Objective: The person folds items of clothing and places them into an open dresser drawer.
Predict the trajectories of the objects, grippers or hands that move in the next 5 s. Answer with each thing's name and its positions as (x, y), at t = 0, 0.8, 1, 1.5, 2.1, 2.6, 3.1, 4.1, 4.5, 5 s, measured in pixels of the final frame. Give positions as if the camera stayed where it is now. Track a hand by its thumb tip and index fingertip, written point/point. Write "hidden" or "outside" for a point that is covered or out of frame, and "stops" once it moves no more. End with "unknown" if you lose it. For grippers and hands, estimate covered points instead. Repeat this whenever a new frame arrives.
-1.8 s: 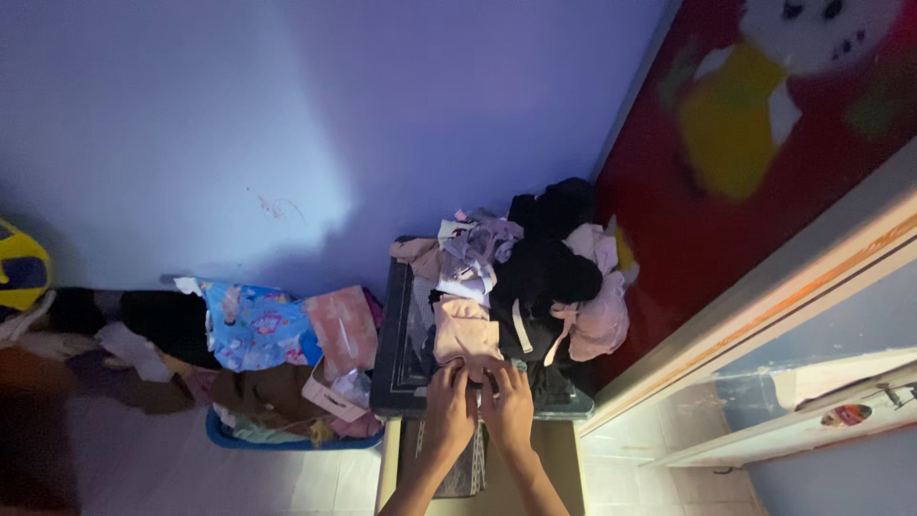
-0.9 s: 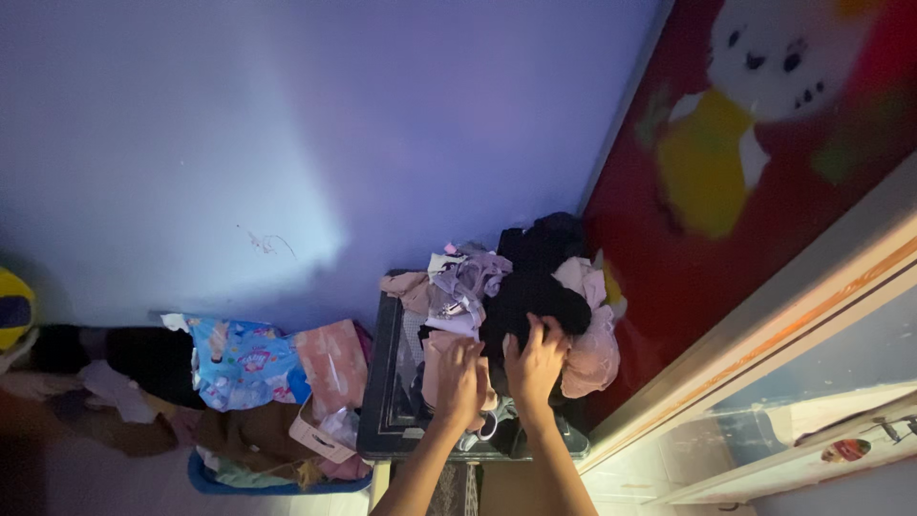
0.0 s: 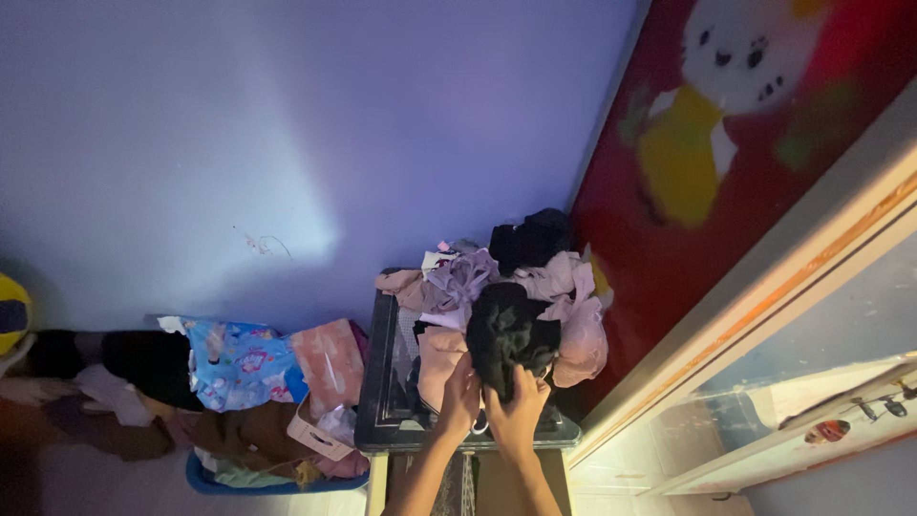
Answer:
black shorts with pink waistband: (510, 335) (464, 424) (453, 427) (438, 487) (450, 487) outside (460, 502) (458, 499) (465, 507) (475, 460)
left hand: (479, 372)/(482, 348) (455, 431)/(450, 405) (442, 449)/(439, 433) (424, 470)/(445, 449) (448, 489)/(438, 432) (430, 451)/(433, 431) (453, 468)/(451, 457) (451, 466)/(450, 439) (439, 453)/(425, 445) (414, 438)/(399, 439)
right hand: (489, 387)/(508, 369) (487, 434)/(497, 430) (476, 444)/(488, 434) (480, 456)/(465, 440) (465, 478)/(463, 459) (464, 502)/(469, 477) (458, 492)/(465, 478) (478, 501)/(471, 456) (503, 471)/(503, 449) (545, 433)/(553, 425)

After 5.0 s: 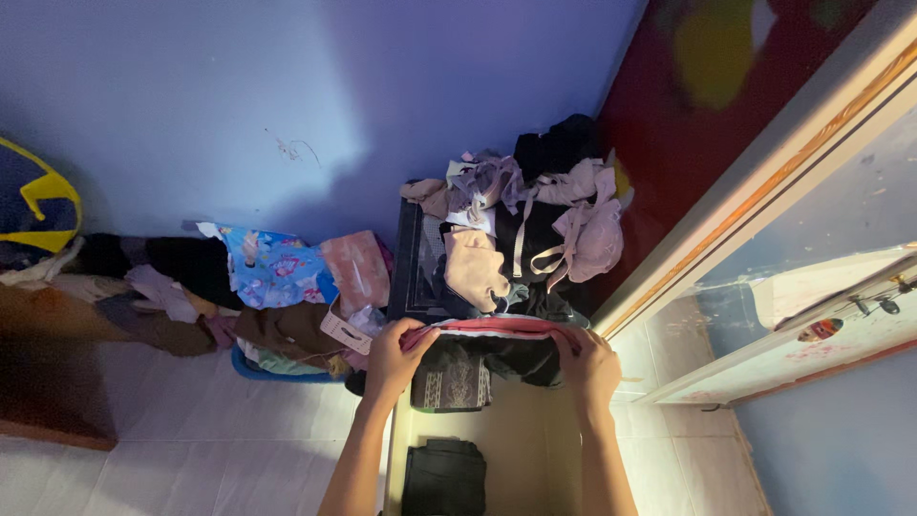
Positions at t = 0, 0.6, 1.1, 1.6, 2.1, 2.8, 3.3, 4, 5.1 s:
black shorts with pink waistband: (490, 351) (483, 360) (466, 366) (466, 364) (459, 390) (479, 369) (480, 382) (490, 357) (486, 352)
left hand: (435, 331)/(422, 334) (457, 334)/(449, 341) (459, 333)/(450, 339) (467, 359)/(458, 334) (456, 368)/(458, 347) (448, 338)/(449, 318) (474, 350)/(466, 321) (490, 346)/(482, 313) (507, 363)/(499, 327)
right hand: (554, 330)/(562, 325) (510, 344)/(517, 341) (473, 373)/(479, 358) (478, 375)/(473, 361) (492, 372)/(487, 339) (520, 359)/(523, 335) (508, 355)/(515, 339) (506, 317)/(522, 323) (515, 325)/(504, 323)

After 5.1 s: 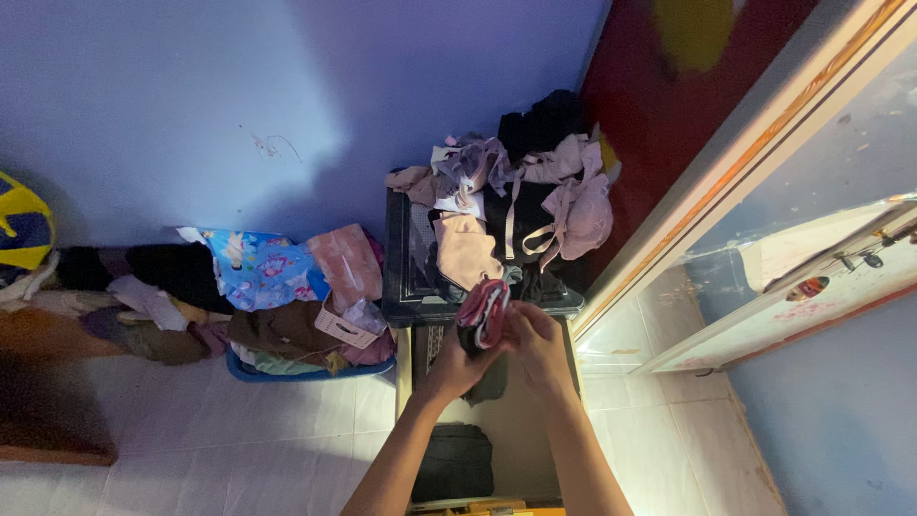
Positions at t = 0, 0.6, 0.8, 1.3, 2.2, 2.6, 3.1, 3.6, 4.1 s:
black shorts with pink waistband: (484, 338) (494, 371) (502, 348) (503, 346) (510, 341) (514, 344) (518, 335) (514, 334) (509, 339)
left hand: (507, 347)/(496, 312) (485, 331)/(482, 306) (471, 341)/(460, 328) (462, 333)/(464, 322) (477, 333)/(474, 333) (501, 351)/(496, 332) (482, 342)/(482, 326) (474, 345)/(473, 335) (462, 344)/(463, 331)
right hand: (512, 310)/(501, 308) (489, 332)/(493, 307) (502, 324)/(506, 300) (509, 323)/(513, 293) (510, 311)/(519, 284) (518, 300)/(528, 274) (526, 292)/(536, 270) (530, 290)/(542, 265) (523, 292)/(535, 267)

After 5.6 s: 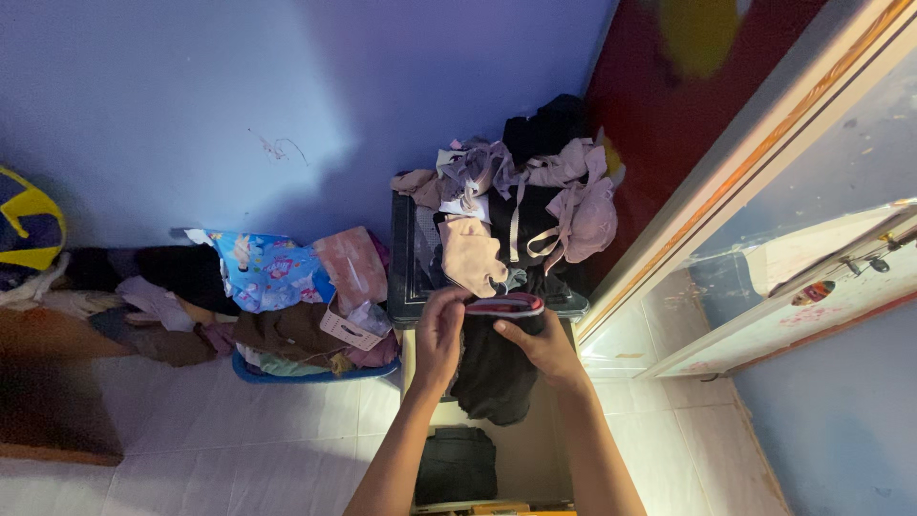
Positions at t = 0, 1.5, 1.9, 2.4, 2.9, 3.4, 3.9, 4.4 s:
black shorts with pink waistband: (496, 358) (467, 329) (451, 340) (447, 329) (448, 332) (452, 323) (476, 339) (475, 343)
left hand: (459, 305)/(466, 297) (427, 311)/(469, 302) (397, 299)/(456, 278) (396, 298)/(460, 281) (404, 302)/(453, 285) (411, 300)/(447, 289) (435, 319)/(453, 325) (481, 341)/(477, 322)
right hand: (497, 325)/(502, 306) (464, 382)/(457, 323) (470, 423)/(455, 372) (460, 360)/(466, 345) (444, 382)/(448, 354) (470, 361)/(474, 324) (501, 310)/(499, 295) (504, 303)/(489, 314)

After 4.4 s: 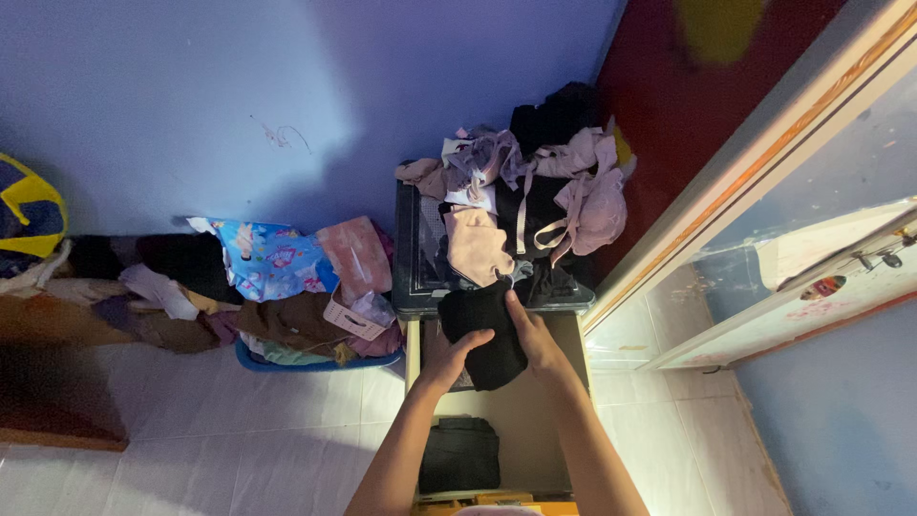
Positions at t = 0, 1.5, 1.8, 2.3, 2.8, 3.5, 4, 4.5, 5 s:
black shorts with pink waistband: (483, 335) (496, 344) (487, 318) (492, 322) (491, 330) (481, 305) (494, 323) stops
left hand: (490, 335)/(485, 315) (486, 302)/(485, 302) (449, 286)/(444, 294) (448, 293)/(450, 297) (494, 320)/(485, 310) (476, 310)/(472, 288) (464, 299)/(465, 296) (478, 292)/(468, 286) (470, 289)/(467, 299)
right hand: (513, 295)/(497, 306) (501, 300)/(500, 303) (513, 301)/(522, 301) (533, 290)/(535, 305) (539, 283)/(539, 300) (532, 298)/(528, 296) (545, 291)/(514, 296) (512, 291)/(509, 296) (523, 290)/(525, 302)

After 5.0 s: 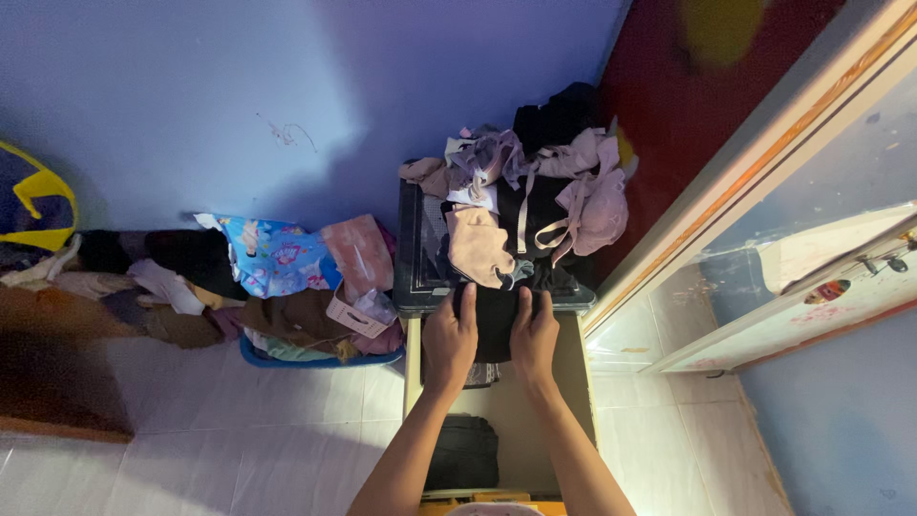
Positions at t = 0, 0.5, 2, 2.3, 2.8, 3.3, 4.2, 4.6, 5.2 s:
black shorts with pink waistband: (491, 322) (496, 304) (486, 320) (489, 327) (491, 333) (492, 344) (490, 328) (495, 335) (511, 362)
left hand: (470, 290)/(468, 300) (419, 302)/(470, 290) (484, 290)/(480, 287) (476, 288)/(480, 290) (449, 289)/(463, 311) (484, 310)/(483, 309) (468, 302)/(472, 305) (476, 311)/(483, 323) (491, 336)/(489, 332)
right hand: (524, 292)/(526, 303) (549, 285)/(544, 289) (503, 292)/(504, 292) (504, 293)/(501, 296) (515, 284)/(512, 297) (508, 299)/(501, 311) (502, 333)/(501, 306) (512, 318)/(508, 308) (527, 347)/(523, 339)

